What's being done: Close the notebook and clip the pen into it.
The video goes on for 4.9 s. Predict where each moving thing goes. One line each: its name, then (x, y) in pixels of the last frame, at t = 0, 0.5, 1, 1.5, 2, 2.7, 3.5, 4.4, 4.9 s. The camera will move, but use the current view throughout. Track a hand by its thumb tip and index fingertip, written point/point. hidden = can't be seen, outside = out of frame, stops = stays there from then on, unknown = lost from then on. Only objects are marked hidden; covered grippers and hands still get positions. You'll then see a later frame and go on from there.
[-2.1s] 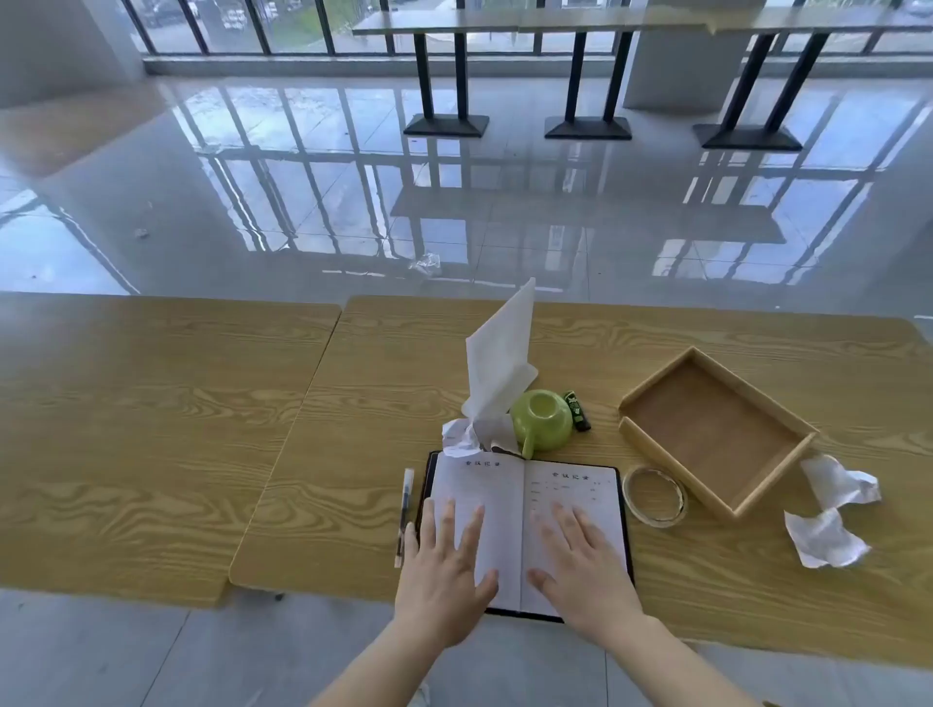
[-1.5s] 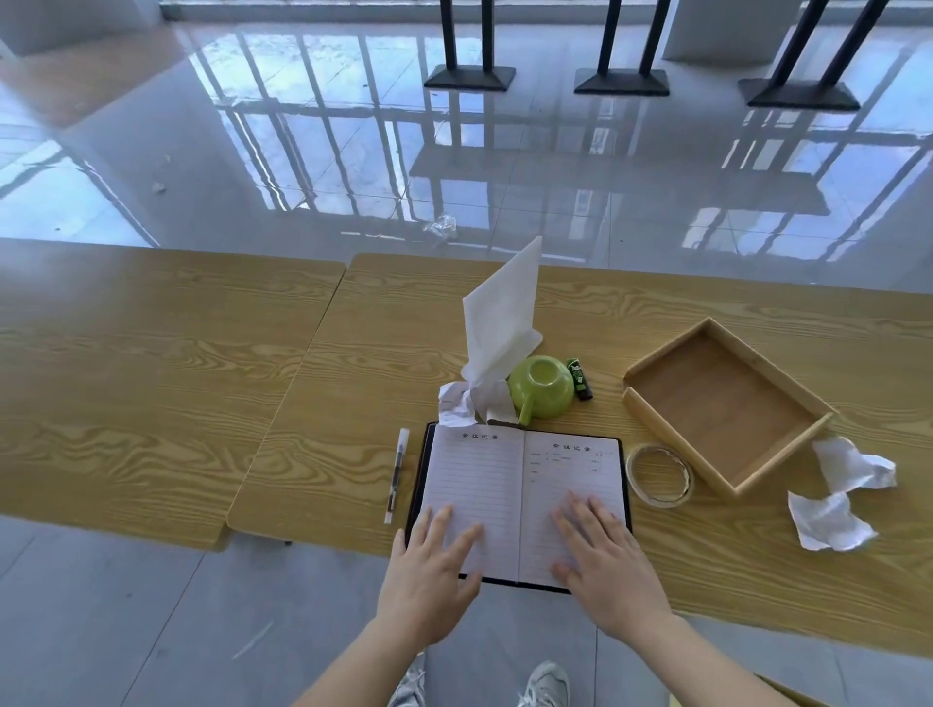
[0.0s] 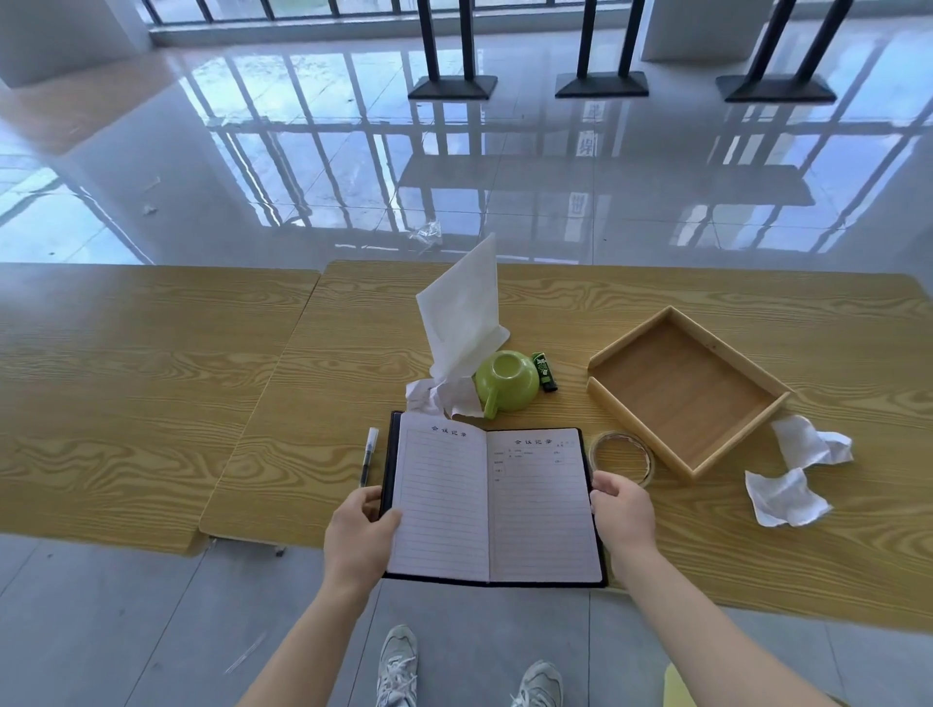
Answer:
black notebook: (493, 503) (518, 507) (535, 497) (531, 500) (527, 498) (515, 489) (515, 489) (518, 485) (510, 487)
black and white pen: (366, 464) (366, 464) (366, 464) (366, 464) (366, 464) (367, 453) (530, 454) (572, 510) (535, 492)
left hand: (399, 508)/(386, 491) (480, 483)/(472, 451) (547, 511)/(545, 491) (581, 599)/(579, 524) (560, 584)/(564, 517) (372, 478)/(359, 470) (527, 486)/(532, 476) (515, 483)/(516, 475) (522, 454)/(508, 448)
right hand: (592, 498)/(595, 474) (589, 500)/(580, 485) (558, 437)/(566, 429) (577, 469)/(576, 456) (587, 498)/(582, 480) (522, 480)/(523, 461) (522, 457)/(520, 471) (569, 484)/(566, 505) (541, 467)/(517, 466)

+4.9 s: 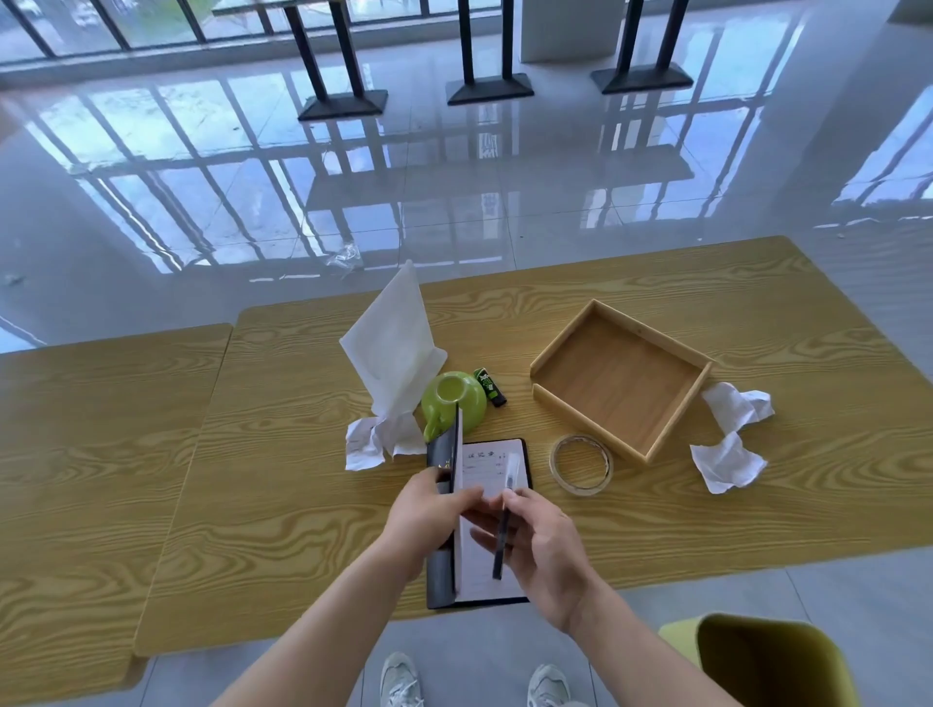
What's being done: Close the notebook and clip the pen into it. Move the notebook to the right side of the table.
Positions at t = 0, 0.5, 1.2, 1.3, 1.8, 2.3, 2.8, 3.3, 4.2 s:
black notebook: (478, 522) (458, 519) (479, 517) (484, 514) (489, 516) (485, 525) (492, 480) (582, 416) (774, 341)
black and white pen: (504, 522) (464, 526) hidden hidden hidden hidden hidden hidden hidden
left hand: (484, 485)/(468, 481) (408, 492)/(405, 501) (474, 506)/(454, 460) (496, 508)/(472, 464) (492, 533)/(471, 498) (469, 543)/(423, 498) (461, 496)/(436, 438) (547, 417)/(529, 370) (773, 335)/(753, 315)
right hand: (505, 495)/(480, 499) (453, 503)/(465, 518) (534, 503)/(528, 496) (539, 503)/(532, 498) (525, 498)/(528, 510) (517, 528)/(522, 512) (522, 489)/(526, 477) (617, 425)/(628, 413) (830, 329)/(824, 325)

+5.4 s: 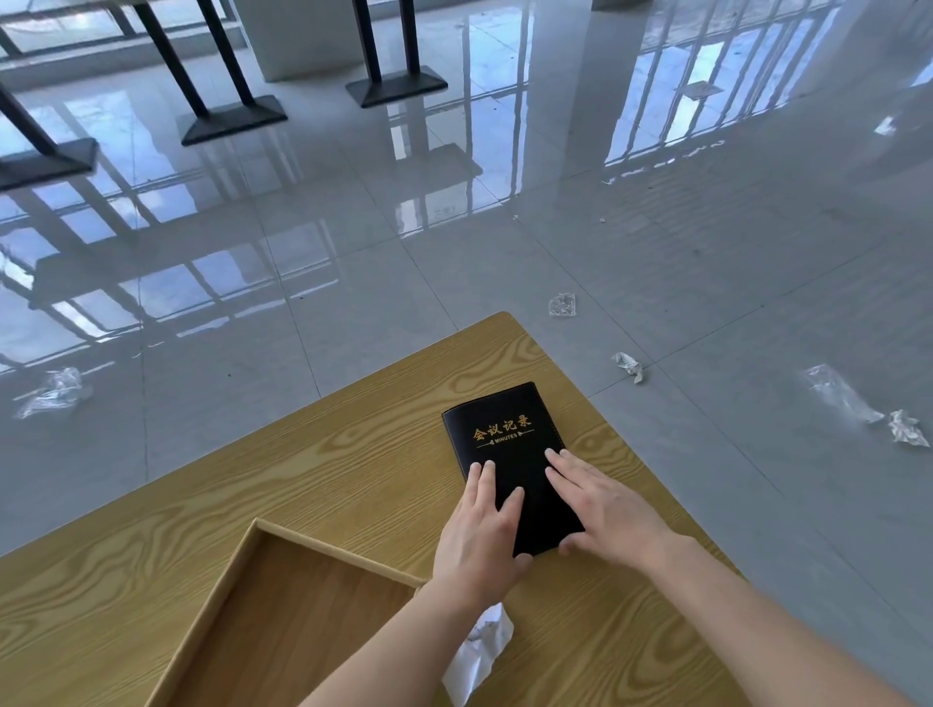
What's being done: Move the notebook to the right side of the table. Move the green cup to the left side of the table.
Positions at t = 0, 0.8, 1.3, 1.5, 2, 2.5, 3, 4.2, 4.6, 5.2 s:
black notebook: (513, 466) (532, 428) (524, 415) stops
left hand: (531, 549)/(520, 478) (554, 507)/(540, 440) (467, 552)/(447, 486) (371, 637)/(340, 561) outside outside outside outside outside outside
right hand: (553, 543)/(545, 458) (585, 485)/(554, 424) (507, 511)/(501, 449) (412, 578)/(403, 513) outside outside outside outside outside outside

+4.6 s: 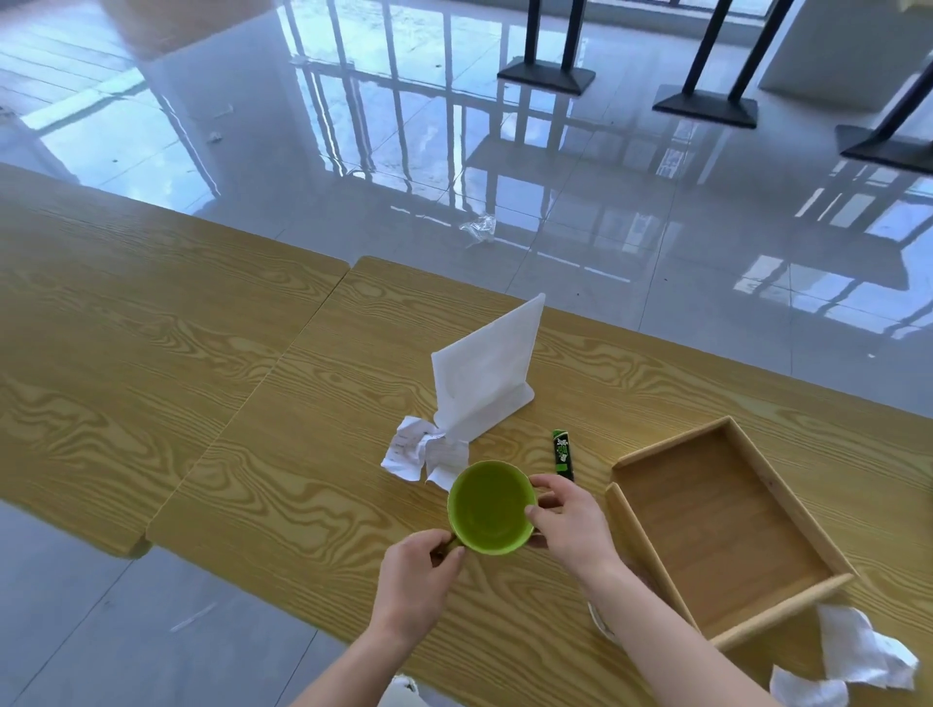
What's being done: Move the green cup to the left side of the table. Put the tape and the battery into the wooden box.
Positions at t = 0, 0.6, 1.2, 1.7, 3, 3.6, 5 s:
green cup: (491, 507) (323, 487) (247, 458) (243, 457) (219, 456) stops
white sign stand: (487, 370) (487, 370) (487, 370) (487, 370) (487, 370) (484, 378) (525, 421)
clear tape roll: (604, 620) (604, 620) (604, 620) (604, 620) (604, 620) (610, 592) (559, 508)
wooden box: (725, 528) (725, 528) (725, 528) (725, 528) (725, 528) (725, 528) (692, 516)
left hand: (462, 550)/(462, 567) (284, 534)/(285, 544) (203, 498)/(204, 506) (197, 493)/(199, 498) (429, 424)/(413, 376) (465, 388)/(456, 404) (526, 458)/(530, 422)
right hand: (528, 506)/(522, 480) (348, 477)/(341, 455) (267, 439)/(255, 424) (259, 437)/(254, 419) (559, 491)/(561, 474) (570, 608)/(601, 602) (603, 523)/(605, 537)

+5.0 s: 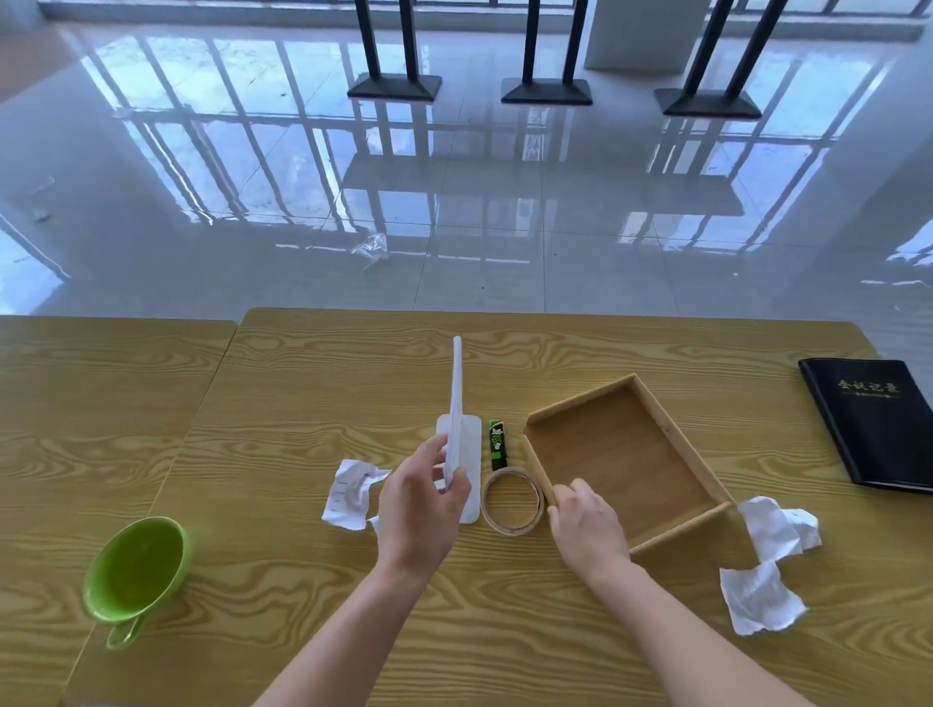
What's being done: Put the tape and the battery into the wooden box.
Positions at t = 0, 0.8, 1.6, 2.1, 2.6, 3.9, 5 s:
white sign stand: (456, 430) (452, 419) (409, 380) (363, 366) (290, 360) (257, 340) (211, 326)
clear tape roll: (512, 500) (483, 534) (444, 450) (408, 425) (337, 412) (284, 391) (284, 391)
green and black battery pack: (497, 445) (476, 441) (436, 403) (392, 385) (324, 375) (280, 356) (253, 339)
wooden box: (624, 466) (580, 453) (559, 423) (517, 392) (450, 374) (403, 355) (403, 355)
left hand: (462, 468)/(457, 432) (439, 453)/(451, 424) (375, 398)/(381, 402) (330, 386)/(341, 385) (249, 375)/(261, 364) (190, 353)/(197, 341) (174, 361)/(150, 355)
right hand: (553, 501)/(558, 512) (499, 523)/(508, 488) (469, 436)/(485, 431) (427, 411)/(443, 401) (362, 398)/(374, 389) (252, 308)/(232, 270) (256, 304)/(261, 297)

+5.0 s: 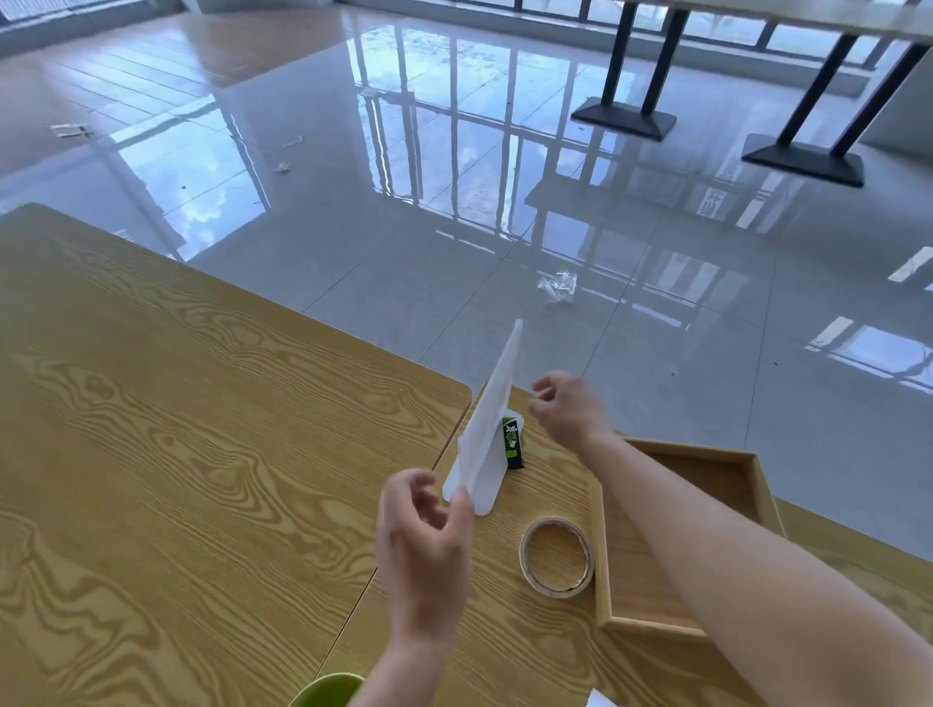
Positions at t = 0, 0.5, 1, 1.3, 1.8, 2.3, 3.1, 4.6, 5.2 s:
clear tape roll: (555, 557) (560, 556) (550, 554) (564, 554) (648, 550) (701, 537) (695, 557) (733, 574) (733, 574)
green and black battery pack: (512, 442) (513, 437) (588, 449) (626, 499) (634, 516) (631, 511) (627, 581) (727, 628) (727, 628)
wooden box: (690, 536) (690, 536) (690, 536) (690, 536) (690, 536) (690, 536) (696, 539) (657, 562) (648, 565)
left hand: (462, 491)/(443, 480) (534, 537)/(517, 537) (517, 546)/(520, 544) (529, 545)/(533, 543) (602, 534)/(600, 530) (640, 526)/(622, 484) (645, 580)/(628, 540) (577, 550)/(563, 551) (548, 548)/(544, 525)
right hand: (531, 402)/(534, 390) (505, 448)/(527, 437) (581, 458)/(590, 451) (621, 509)/(632, 504) (662, 513)/(653, 518) (707, 523)/(705, 514) (694, 550)/(701, 528) (766, 595)/(790, 583) (743, 563)/(749, 538)

